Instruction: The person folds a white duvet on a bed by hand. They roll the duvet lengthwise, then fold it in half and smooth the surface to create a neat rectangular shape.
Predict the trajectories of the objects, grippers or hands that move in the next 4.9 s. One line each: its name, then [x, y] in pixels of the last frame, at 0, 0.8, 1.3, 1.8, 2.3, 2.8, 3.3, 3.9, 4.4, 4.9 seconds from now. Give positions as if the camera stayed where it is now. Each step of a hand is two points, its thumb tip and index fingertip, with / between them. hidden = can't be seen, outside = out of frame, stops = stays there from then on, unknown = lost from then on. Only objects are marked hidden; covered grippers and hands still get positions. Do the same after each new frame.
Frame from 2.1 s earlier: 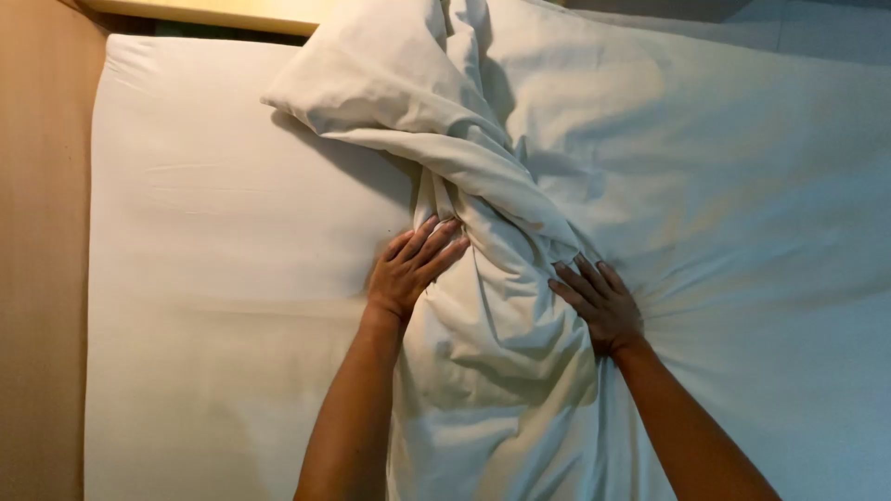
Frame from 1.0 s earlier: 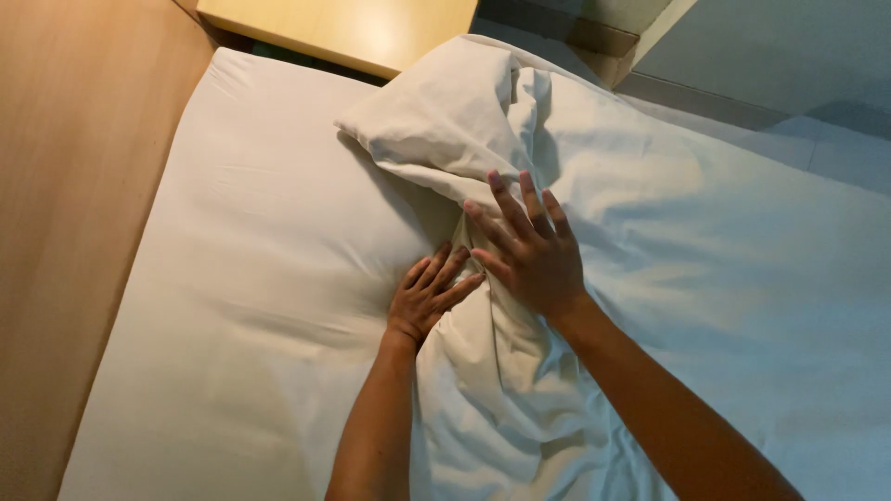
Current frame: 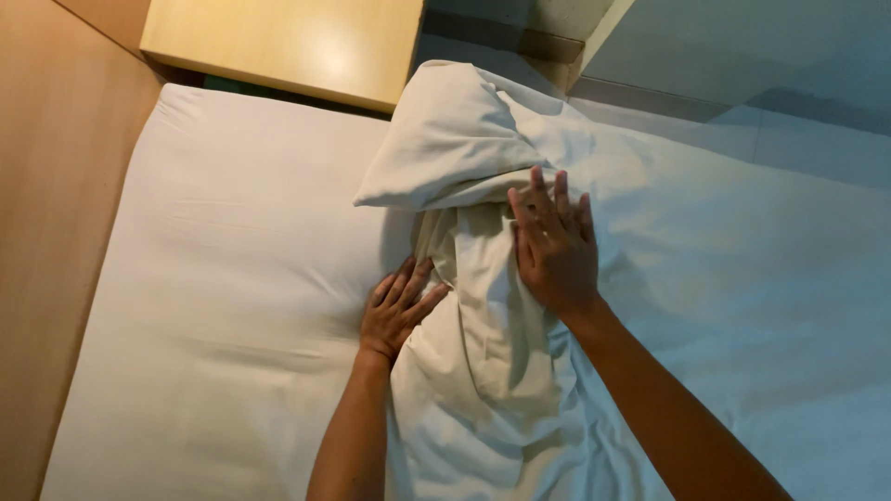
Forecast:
white duvet: [487, 292] [512, 280] [501, 291] [501, 290] [495, 286] [498, 290] [495, 295] [491, 303] [493, 323] [495, 328]
left hand: [419, 293]/[446, 281] [416, 310]/[442, 297] [409, 303]/[437, 292] [409, 300]/[435, 287] [413, 297]/[434, 283] [413, 300]/[429, 281] [404, 270]/[427, 238] [412, 262]/[430, 242] [411, 291]/[432, 274] [397, 287]/[431, 276]
right hand: [520, 230]/[512, 188] [594, 138]/[620, 94] [528, 238]/[530, 198] [558, 325]/[549, 271] [533, 316]/[503, 300] [574, 305]/[571, 270] [572, 304]/[564, 271] [569, 323]/[561, 291] [571, 352]/[562, 322] [566, 374]/[562, 334]

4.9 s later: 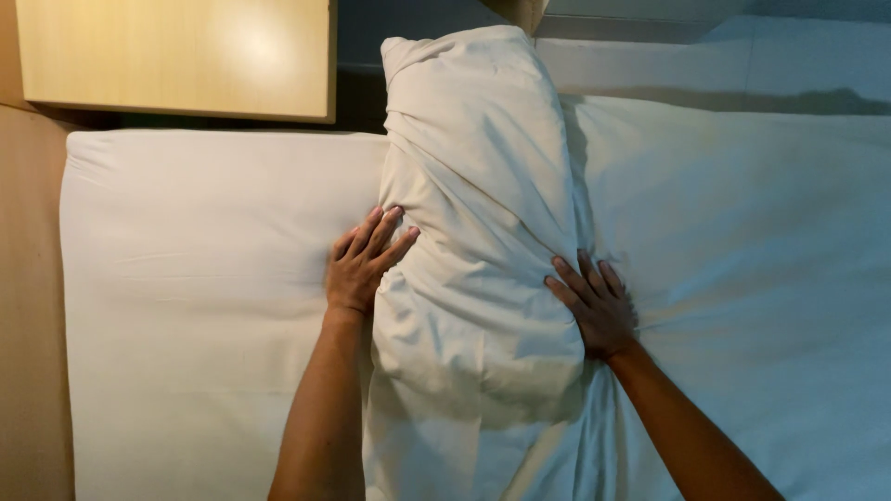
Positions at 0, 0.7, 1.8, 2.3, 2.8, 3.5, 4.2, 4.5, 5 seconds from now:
white duvet: [482, 276] [479, 287] [484, 289] [485, 290] [490, 298] [489, 304] [492, 324] [490, 318] [499, 323]
left hand: [378, 238]/[412, 224] [382, 266]/[411, 256] [372, 279]/[409, 270] [371, 304]/[400, 267] [401, 237]/[433, 206] [396, 235]/[425, 215] [421, 254]/[425, 229] [420, 257]/[424, 232] [412, 249]/[427, 228]
right hand: [554, 317]/[550, 278] [536, 220]/[510, 187] [578, 210]/[565, 179] [569, 218]/[551, 189] [559, 243]/[553, 210] [565, 255]/[555, 213] [446, 229]/[425, 224] [463, 187]/[458, 185] [529, 230]/[514, 202]

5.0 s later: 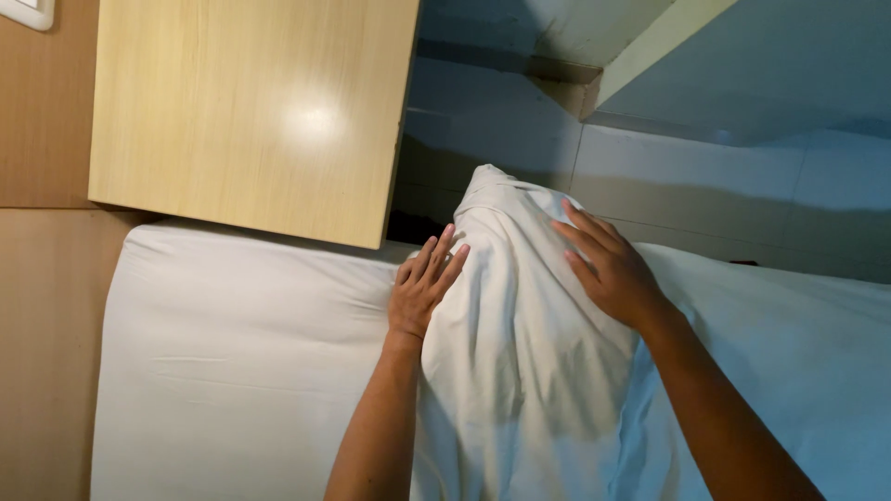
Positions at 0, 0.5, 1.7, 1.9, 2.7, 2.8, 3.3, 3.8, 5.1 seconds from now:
white duvet: [526, 345] [533, 344] [536, 341] [534, 341] [523, 338] [522, 340] [525, 328] [521, 338] [520, 312]
left hand: [445, 258]/[463, 241] [448, 247]/[469, 226] [448, 261]/[460, 235] [441, 259]/[458, 234] [441, 238]/[457, 214] [442, 240]/[455, 214] [439, 242]/[452, 212] [433, 230]/[446, 204] [434, 290]/[470, 275]
right hand: [568, 255]/[555, 224] [599, 328]/[596, 276] [622, 270]/[614, 245] [624, 274]/[613, 249] [617, 277]/[618, 243] [622, 271]/[617, 237] [625, 257]/[623, 230] [626, 288]/[597, 273] [610, 240]/[602, 218]

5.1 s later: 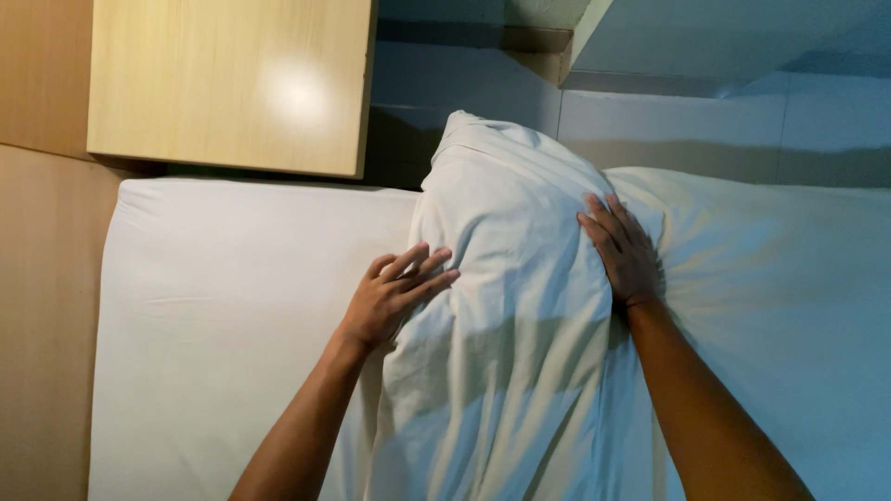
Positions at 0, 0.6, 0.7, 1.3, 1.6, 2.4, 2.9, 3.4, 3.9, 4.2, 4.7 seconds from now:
white duvet: [508, 309] [502, 304] [503, 302] [511, 301] [503, 308] [495, 308] [492, 294] [479, 202] [480, 157] [486, 152] [482, 158]
left hand: [422, 290]/[456, 270] [396, 275]/[430, 234] [395, 271]/[431, 233] [402, 260]/[435, 230] [401, 264]/[433, 234] [390, 274]/[422, 227] [382, 250]/[423, 191] [372, 202]/[406, 172] [384, 147]/[394, 108] [385, 145]/[397, 105] [378, 152]/[396, 112]
right hand: [593, 238]/[583, 216] [592, 230]/[582, 204] [594, 229]/[585, 203] [594, 234]/[591, 206] [591, 234]/[587, 211] [590, 301]/[561, 279] [573, 264]/[555, 239] [556, 168]/[550, 134] [558, 124]/[548, 97] [584, 129]/[567, 102] [572, 167]/[564, 136]

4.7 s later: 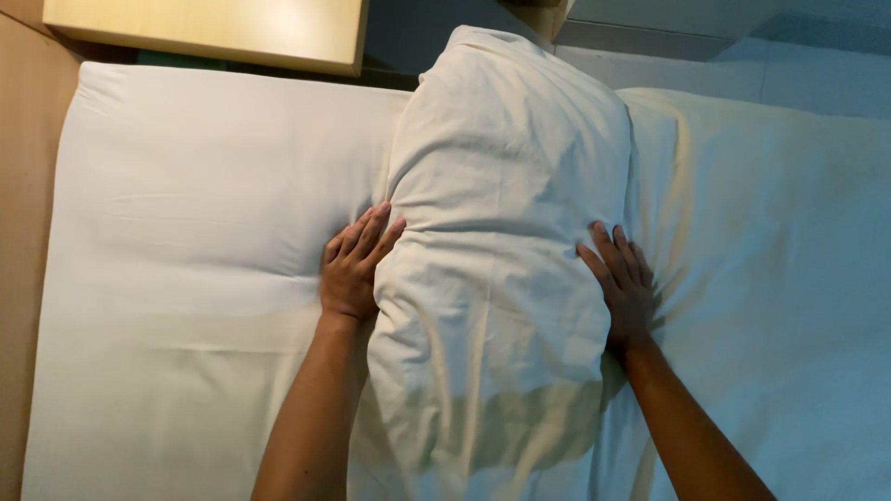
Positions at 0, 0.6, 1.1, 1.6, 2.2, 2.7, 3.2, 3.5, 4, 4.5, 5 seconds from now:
white duvet: [494, 264] [492, 279] [498, 283] [510, 295] [517, 270] [506, 280] [498, 254] [496, 241] stops
left hand: [379, 254]/[400, 215] [383, 276]/[400, 236] [388, 281]/[394, 239] [399, 294]/[408, 229] [388, 255]/[425, 238] [388, 250]/[416, 231] [395, 226]/[413, 210] [404, 218]/[413, 200] [404, 219]/[409, 199] [396, 220]/[405, 203] [390, 253]/[439, 243]
right hand: [590, 272]/[584, 244] [585, 274]/[580, 252] [603, 267]/[582, 245] [602, 272]/[599, 244] [596, 226]/[611, 184] [601, 270]/[574, 255] [582, 303]/[552, 278] [569, 288]/[569, 250] [572, 263]/[566, 243] [573, 264]/[563, 242] [579, 259]/[567, 235]

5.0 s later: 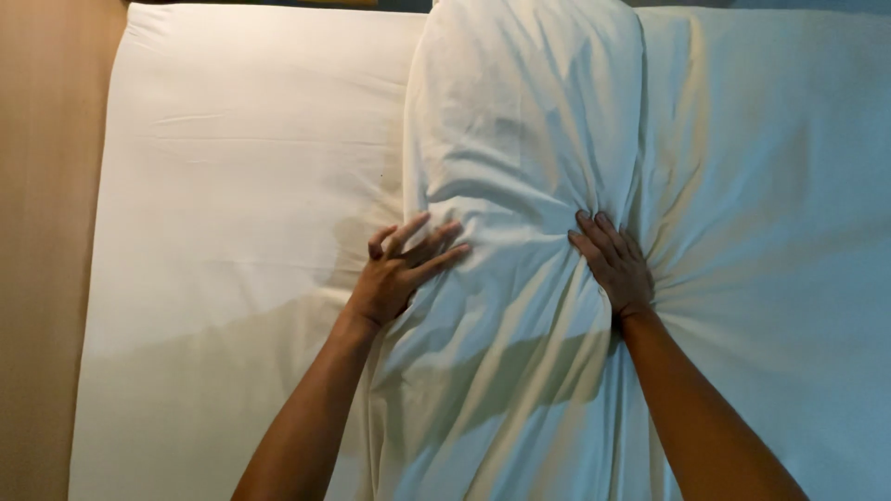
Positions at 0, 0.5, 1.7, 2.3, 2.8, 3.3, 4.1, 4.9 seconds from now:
white duvet: [510, 244] [515, 262] [503, 287] [493, 278] [483, 250] [476, 259] [473, 226] [469, 225]
left hand: [407, 257]/[456, 245] [418, 298]/[450, 285] [414, 284]/[437, 272] [409, 295]/[440, 284] [383, 252]/[404, 232] [379, 304]/[404, 282] [375, 297]/[404, 268] [384, 301]/[420, 282]
right hand: [586, 257]/[576, 234] [590, 260]/[582, 237] [574, 346]/[570, 297] [555, 320]/[543, 295] [545, 296]/[550, 250] [551, 327]/[529, 302] [556, 310]/[521, 266] [553, 308]/[503, 270]

